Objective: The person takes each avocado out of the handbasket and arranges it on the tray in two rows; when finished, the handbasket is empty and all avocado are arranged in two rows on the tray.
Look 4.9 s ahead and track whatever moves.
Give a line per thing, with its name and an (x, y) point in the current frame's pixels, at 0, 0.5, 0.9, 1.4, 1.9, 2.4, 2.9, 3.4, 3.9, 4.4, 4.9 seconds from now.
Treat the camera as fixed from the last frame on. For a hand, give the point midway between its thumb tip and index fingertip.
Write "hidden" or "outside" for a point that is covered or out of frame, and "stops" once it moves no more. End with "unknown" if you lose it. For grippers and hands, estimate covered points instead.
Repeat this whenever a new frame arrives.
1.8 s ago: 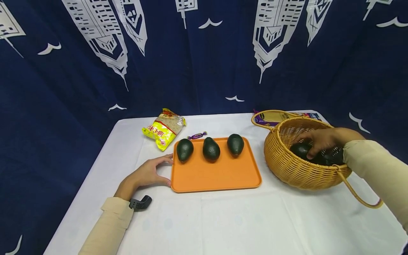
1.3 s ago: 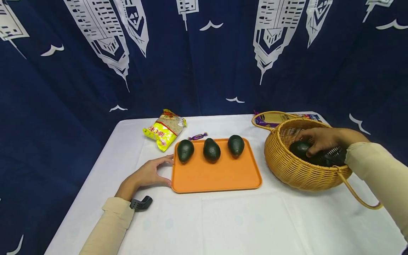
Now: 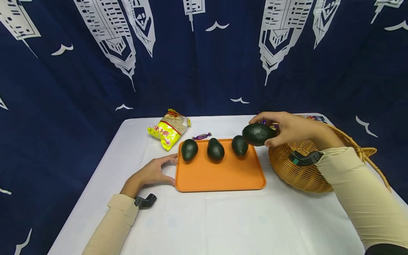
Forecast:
dark green avocado: (259, 134) (213, 157) (196, 176) (193, 177) (192, 177) (188, 175) stops
right hand: (263, 135) (218, 159) (201, 176) (199, 173) (198, 171) (227, 150) (305, 126) (306, 146) (312, 162) (317, 164) (306, 156)

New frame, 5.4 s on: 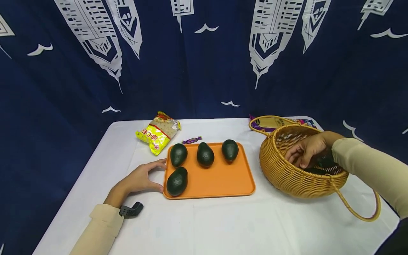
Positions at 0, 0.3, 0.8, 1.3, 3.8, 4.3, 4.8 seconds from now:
dark green avocado: hidden hidden hidden hidden (294, 160) (297, 155) (293, 130)
right hand: (298, 166) (301, 171) (301, 176) (301, 177) (296, 169) (298, 148) (299, 124)

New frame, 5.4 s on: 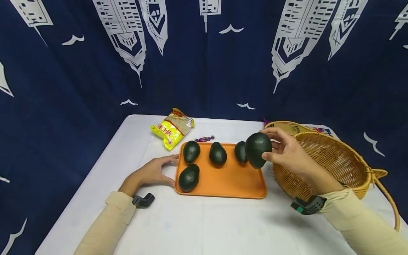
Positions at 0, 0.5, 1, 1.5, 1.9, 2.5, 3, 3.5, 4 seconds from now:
dark green avocado: (258, 149) (224, 179) stops
right hand: (265, 146) (229, 172) (227, 172) (230, 174) (231, 175) (235, 176) (275, 163) (312, 150) (314, 161)

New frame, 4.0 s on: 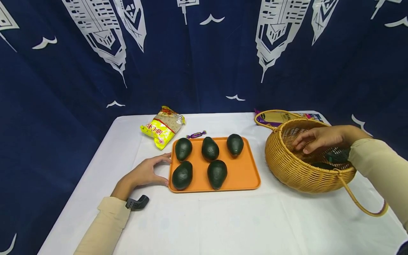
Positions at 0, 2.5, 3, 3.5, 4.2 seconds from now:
dark green avocado: (323, 166) hidden (299, 150) (298, 148) (296, 146)

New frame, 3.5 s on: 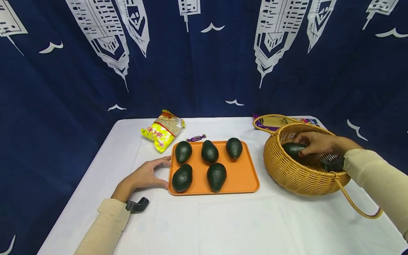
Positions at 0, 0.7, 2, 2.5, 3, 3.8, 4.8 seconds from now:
dark green avocado: (295, 151) (294, 149) (299, 130) (260, 168) (244, 178) (240, 176) (244, 176)
right hand: (301, 150) (297, 148) (312, 131) (271, 167) (250, 175) (240, 172) (241, 168)

